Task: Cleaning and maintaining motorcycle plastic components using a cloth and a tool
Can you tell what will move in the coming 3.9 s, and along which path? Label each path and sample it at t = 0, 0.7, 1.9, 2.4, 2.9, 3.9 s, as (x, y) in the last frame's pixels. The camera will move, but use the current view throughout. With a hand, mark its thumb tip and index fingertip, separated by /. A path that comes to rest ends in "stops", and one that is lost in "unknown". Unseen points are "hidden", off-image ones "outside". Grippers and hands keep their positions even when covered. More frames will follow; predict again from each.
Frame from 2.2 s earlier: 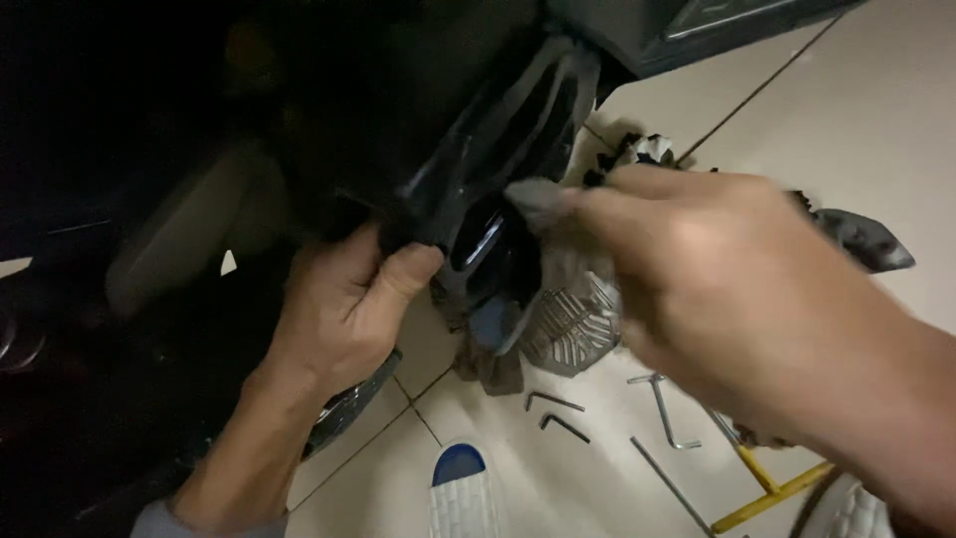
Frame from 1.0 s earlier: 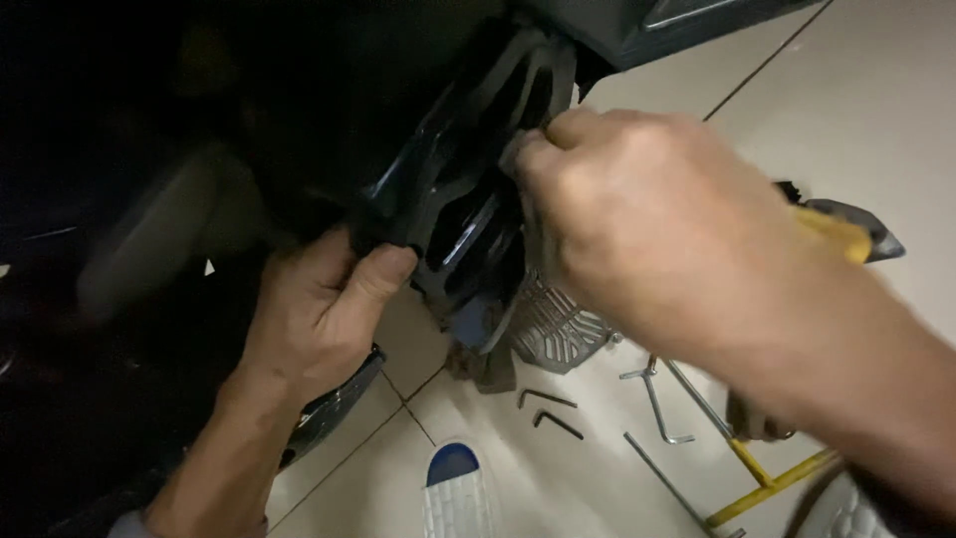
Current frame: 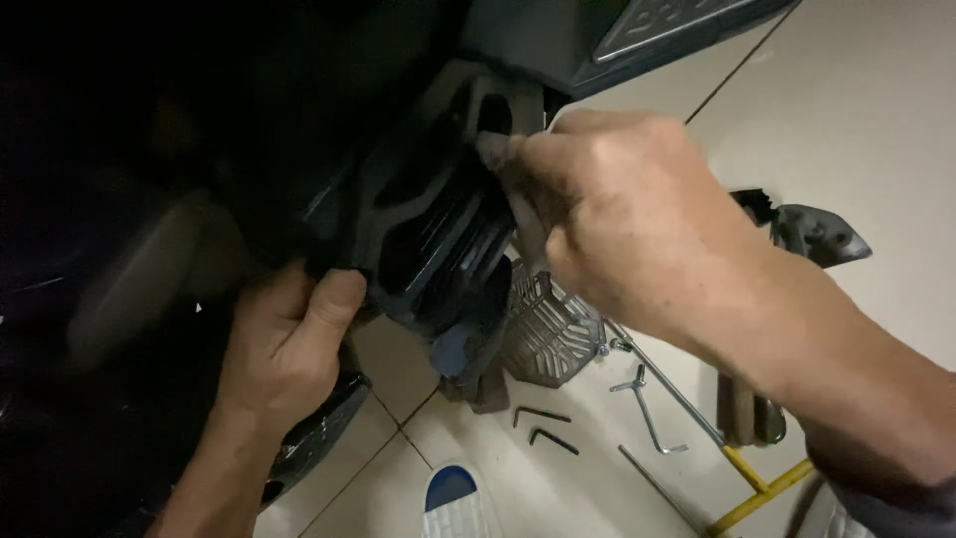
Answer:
grey cleaning cloth: (518, 194) (549, 190) (524, 176) (541, 195) (557, 212) (508, 153)
yellow-handled screwdriver: hidden (792, 256) hidden (788, 85) hidden hidden
left hand: (349, 280)/(361, 231) (353, 274)/(369, 246) (343, 281)/(356, 249) (358, 284)/(361, 291) (343, 280)/(355, 239) (336, 280)/(350, 258)
right hand: (585, 194)/(511, 153) (618, 230)/(562, 144) (589, 179)/(568, 162) (532, 132)/(539, 155) (618, 216)/(563, 188) (559, 175)/(522, 179)

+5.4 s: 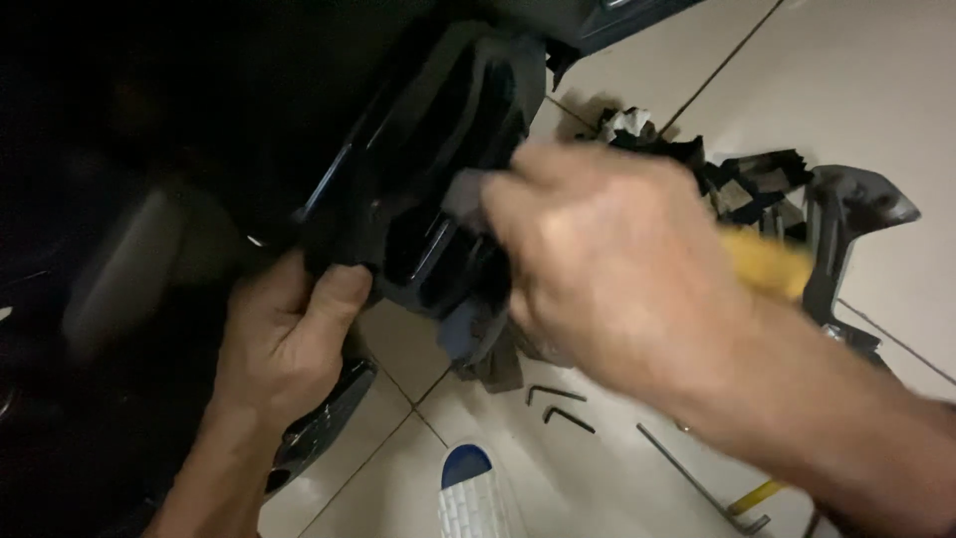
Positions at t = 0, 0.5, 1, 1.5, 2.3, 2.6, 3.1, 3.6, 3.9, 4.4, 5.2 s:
grey cleaning cloth: (469, 197) (457, 233) (408, 236) (456, 246) (498, 246) (564, 217) (510, 140) (497, 114) (522, 156) (488, 164) (536, 134)
yellow-handled screwdriver: (762, 262) (769, 321) (690, 327) hidden hidden hidden (778, 223) (776, 156) (769, 183) (760, 227) (828, 212)
left hand: (351, 276)/(363, 253) (344, 272)/(353, 268) (356, 277)/(362, 283) (344, 264)/(362, 252) (337, 263)/(344, 260) (304, 245)/(318, 301) (307, 251)/(330, 270) (326, 259)/(332, 216) (322, 252)/(340, 250) (334, 262)/(347, 237) (282, 248)/(296, 281)
right hand: (580, 217)/(519, 243) (526, 267)/(506, 275) (496, 291)/(471, 290) (502, 283)/(480, 280) (548, 295)/(488, 261) (592, 216)/(572, 194) (590, 183)/(577, 175) (517, 111)/(534, 129) (577, 191)/(523, 187) (561, 219)/(544, 192) (620, 164)/(609, 177)

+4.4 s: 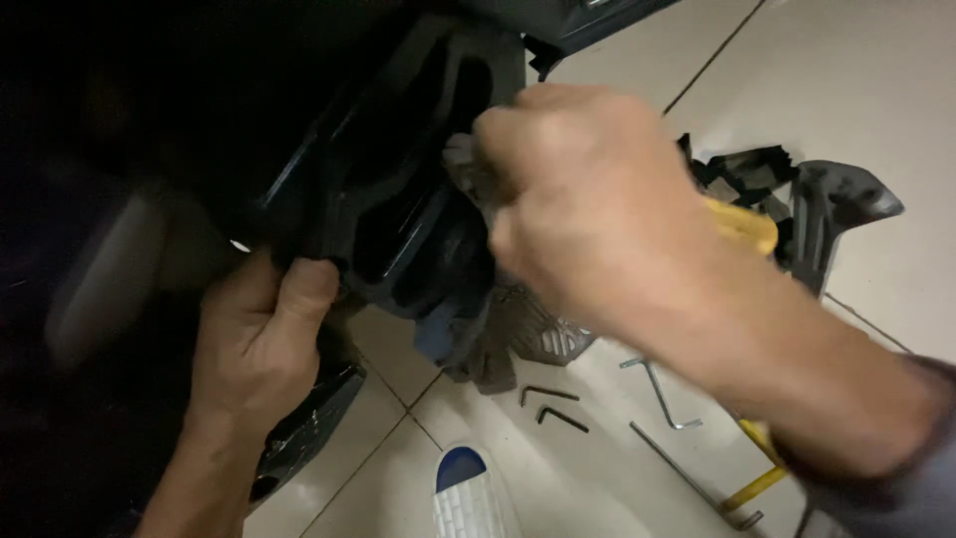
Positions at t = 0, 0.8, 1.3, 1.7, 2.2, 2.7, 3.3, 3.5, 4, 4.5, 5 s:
grey cleaning cloth: (469, 167) (514, 137) (473, 138) (487, 151) (519, 190) (525, 217) (467, 161) (533, 214) (516, 137) (488, 99) (546, 162)
yellow-handled screwdriver: (739, 226) (806, 209) (752, 135) hidden hidden hidden (748, 244) (829, 244) (768, 207) (783, 120) (828, 201)
left hand: (319, 269)/(334, 243) (267, 256)/(283, 288) (326, 277)/(340, 255) (335, 277)/(344, 254) (336, 281)/(347, 247) (323, 272)/(326, 231) (332, 277)/(344, 252) (331, 280)/(338, 238) (331, 276)/(339, 275) (344, 274)/(346, 290) (331, 275)/(333, 282)
right hand: (543, 221)/(526, 195) (600, 165)/(589, 179) (527, 155)/(529, 147) (532, 176)/(536, 156) (582, 141)/(525, 158) (583, 208)/(544, 224) (539, 192)/(521, 197) (609, 191)/(558, 206) (590, 132)/(547, 140) (523, 114)/(536, 110) (629, 169)/(598, 155)

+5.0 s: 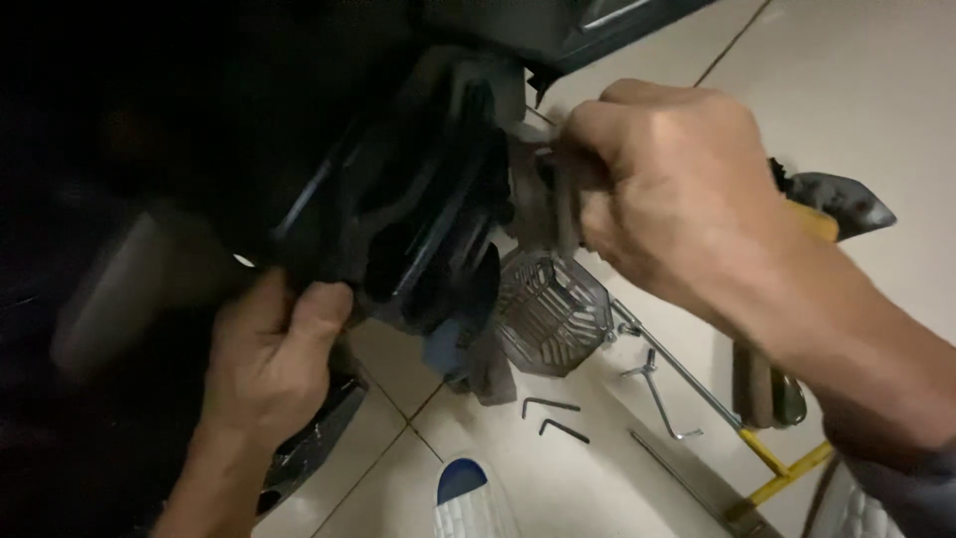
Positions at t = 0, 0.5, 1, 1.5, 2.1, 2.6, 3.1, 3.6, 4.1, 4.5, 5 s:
grey cleaning cloth: (541, 182) (513, 153) (505, 154) (491, 134) (540, 190) (522, 184) (523, 175) (543, 198) (501, 181) (482, 161) (488, 249)
yellow-handled screwdriver: (810, 221) (762, 177) (738, 136) (722, 154) (792, 222) (745, 160) (744, 113) (801, 160) (745, 173) (711, 186) (735, 289)
left hand: (331, 292)/(331, 298) (333, 295)/(336, 309) (332, 292)/(337, 294) (328, 291)/(337, 257) (328, 295)/(335, 259) (323, 294)/(333, 259) (329, 293)/(341, 271) (338, 296)/(334, 321) (336, 291)/(348, 275) (336, 290)/(348, 266) (333, 290)/(343, 257)
right hand: (620, 189)/(591, 175) (546, 149)/(565, 151) (547, 142)/(538, 129) (536, 147)/(521, 135) (615, 176)/(567, 158) (574, 145)/(539, 138) (549, 143)/(546, 138) (618, 180)/(550, 147) (576, 177)/(543, 165) (556, 188)/(533, 178) (540, 255)/(502, 251)

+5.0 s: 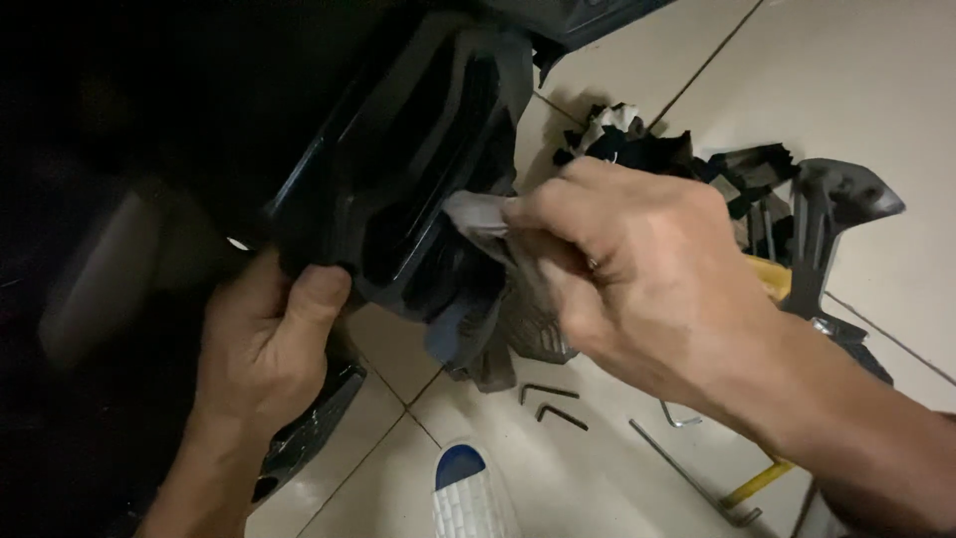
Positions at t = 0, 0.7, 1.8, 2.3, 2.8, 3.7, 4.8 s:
grey cleaning cloth: (496, 232) (513, 266) (493, 196) (521, 220) (510, 207) (488, 204) (547, 225)
yellow-handled screwdriver: (765, 276) (753, 320) (736, 255) (781, 254) (771, 241) (724, 218) (802, 269)
left hand: (331, 274)/(341, 240) (299, 255)/(302, 294) (298, 253)/(299, 312) (301, 258)/(303, 297) (321, 260)/(324, 277) (328, 267)/(338, 247) (338, 270)/(343, 260)
right hand: (552, 239)/(511, 233) (584, 289)/(551, 302) (585, 213)/(533, 241) (609, 225)/(554, 247) (600, 236)/(565, 229) (537, 217)/(533, 211) (638, 213)/(591, 231)

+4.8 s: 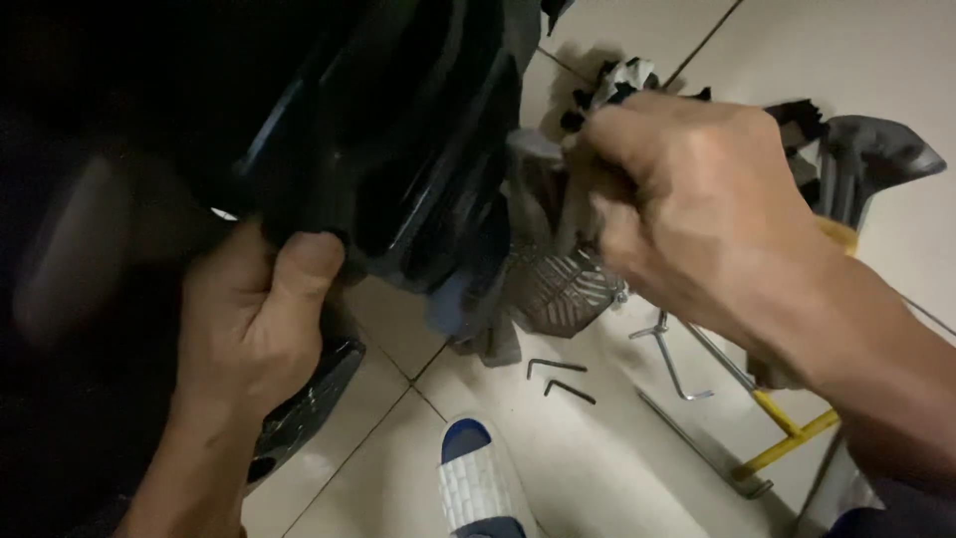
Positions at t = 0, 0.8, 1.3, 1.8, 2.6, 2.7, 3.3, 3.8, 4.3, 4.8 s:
grey cleaning cloth: (550, 191) (505, 147) (508, 145) (517, 209) (477, 195) (470, 194) (468, 199) (462, 185) (481, 202) (486, 203)
yellow-handled screwdriver: (838, 235) (754, 166) (748, 188) (813, 275) (738, 246) (723, 257) (749, 257) (722, 253) (732, 259) (738, 278)
left hand: (320, 244)/(327, 234) (325, 251)/(329, 231) (315, 247)/(321, 208) (287, 230)/(301, 199) (325, 245)/(325, 256) (323, 243)/(330, 238) (327, 245)/(331, 228) (319, 244)/(320, 233) (336, 250)/(343, 256) (335, 246)/(330, 275)
right hand: (651, 176)/(598, 198) (579, 135)/(559, 147) (595, 149)/(539, 150) (579, 232)/(569, 249) (552, 233)/(538, 230) (553, 225)/(526, 231) (532, 248)/(529, 237) (506, 218)/(497, 211) (563, 211)/(524, 231) (562, 238)/(552, 253)

